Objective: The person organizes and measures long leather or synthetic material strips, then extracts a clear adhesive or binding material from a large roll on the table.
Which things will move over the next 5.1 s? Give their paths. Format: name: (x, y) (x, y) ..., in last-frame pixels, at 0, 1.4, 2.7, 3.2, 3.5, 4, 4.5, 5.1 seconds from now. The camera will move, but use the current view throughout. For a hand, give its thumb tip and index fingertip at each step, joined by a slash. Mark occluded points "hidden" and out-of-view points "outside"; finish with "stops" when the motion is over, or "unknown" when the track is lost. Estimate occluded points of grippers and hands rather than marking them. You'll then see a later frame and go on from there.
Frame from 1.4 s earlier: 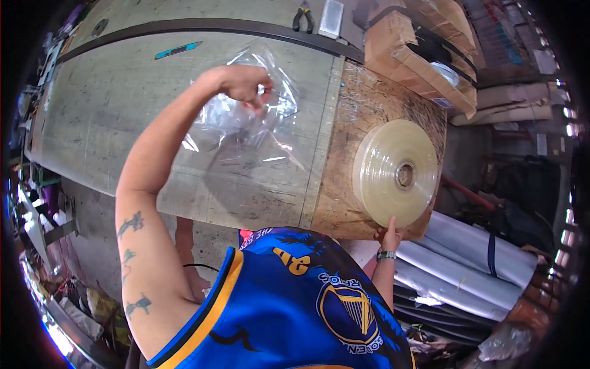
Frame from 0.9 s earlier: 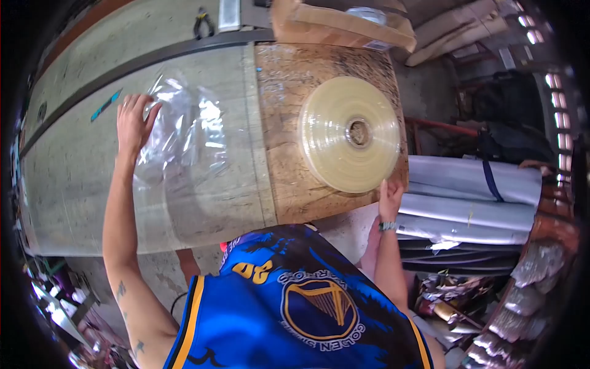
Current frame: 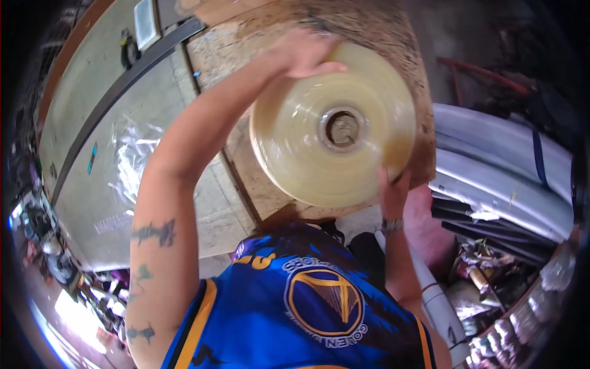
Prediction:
large roll of clear plastic film: (336, 126) (353, 107) (340, 121) (344, 124) (344, 121) (352, 111) (356, 106) (341, 117)
loose clear plastic strip: (135, 166) (135, 166) (135, 166) (135, 166) (135, 166) (140, 180) (154, 163) (143, 170)
left hand: (345, 71)/(329, 42) (232, 138)/(226, 118) (285, 124)/(250, 111) (353, 68)/(345, 35) (323, 78)/(307, 48) (207, 213)/(206, 207) (124, 180)/(120, 179) (288, 121)/(261, 123)
right hand: (382, 167)/(393, 159) (365, 172)/(383, 171) (387, 96)/(405, 82) (379, 168)/(397, 164) (365, 178)/(383, 172) (360, 176)/(370, 171) (371, 178)/(381, 181) (398, 108)/(415, 95)

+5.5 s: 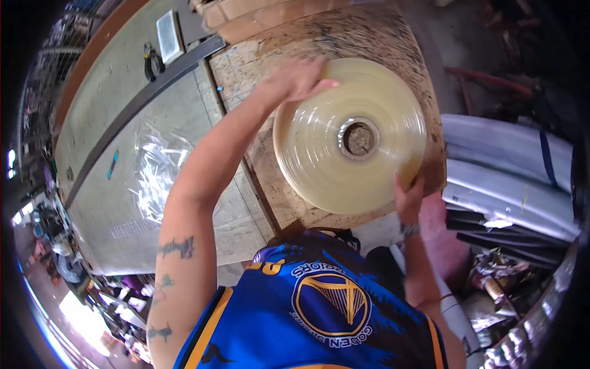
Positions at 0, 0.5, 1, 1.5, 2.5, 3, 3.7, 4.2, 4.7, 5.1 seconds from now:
large roll of clear plastic film: (352, 137) (335, 149) (325, 165) (349, 140) (331, 146) (338, 155) (335, 169) (346, 167) (364, 135) (349, 140)
loose clear plastic strip: (159, 173) (159, 173) (169, 176) (169, 180) (166, 181) (166, 181) (176, 180) (167, 179) stops
left hand: (340, 86)/(320, 61) (278, 123)/(261, 110) (161, 205)/(159, 201) (152, 186)/(143, 176) (369, 85)/(368, 57) (289, 203)/(280, 181) (151, 189)/(151, 184) (229, 165)/(209, 148) (321, 112)/(290, 90) (375, 84)/(373, 48)
right hand: (395, 176)/(409, 168) (381, 184)/(391, 177) (382, 183)/(385, 183) (417, 162)/(422, 163) (385, 189)/(389, 190) (375, 189)/(382, 190) (370, 203)/(377, 199) (428, 127)/(441, 121) (410, 131)/(425, 124) (370, 191)/(390, 185)

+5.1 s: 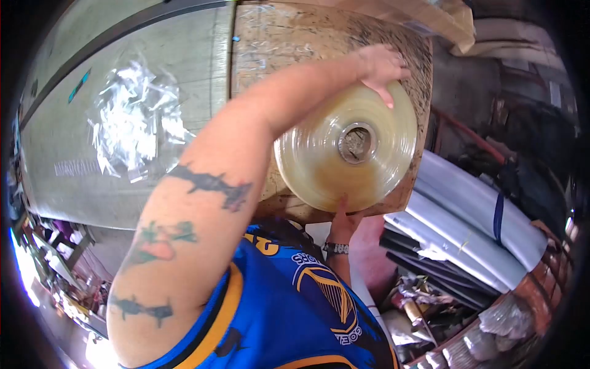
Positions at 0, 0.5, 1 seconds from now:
loose clear plastic strip: (136, 118) (133, 120) (152, 105)
left hand: (393, 104)/(403, 73) (231, 183)/(234, 162) (107, 162)/(107, 151)
right hand: (344, 195)/(361, 194) (344, 191)/(344, 192) (349, 208)/(353, 211)

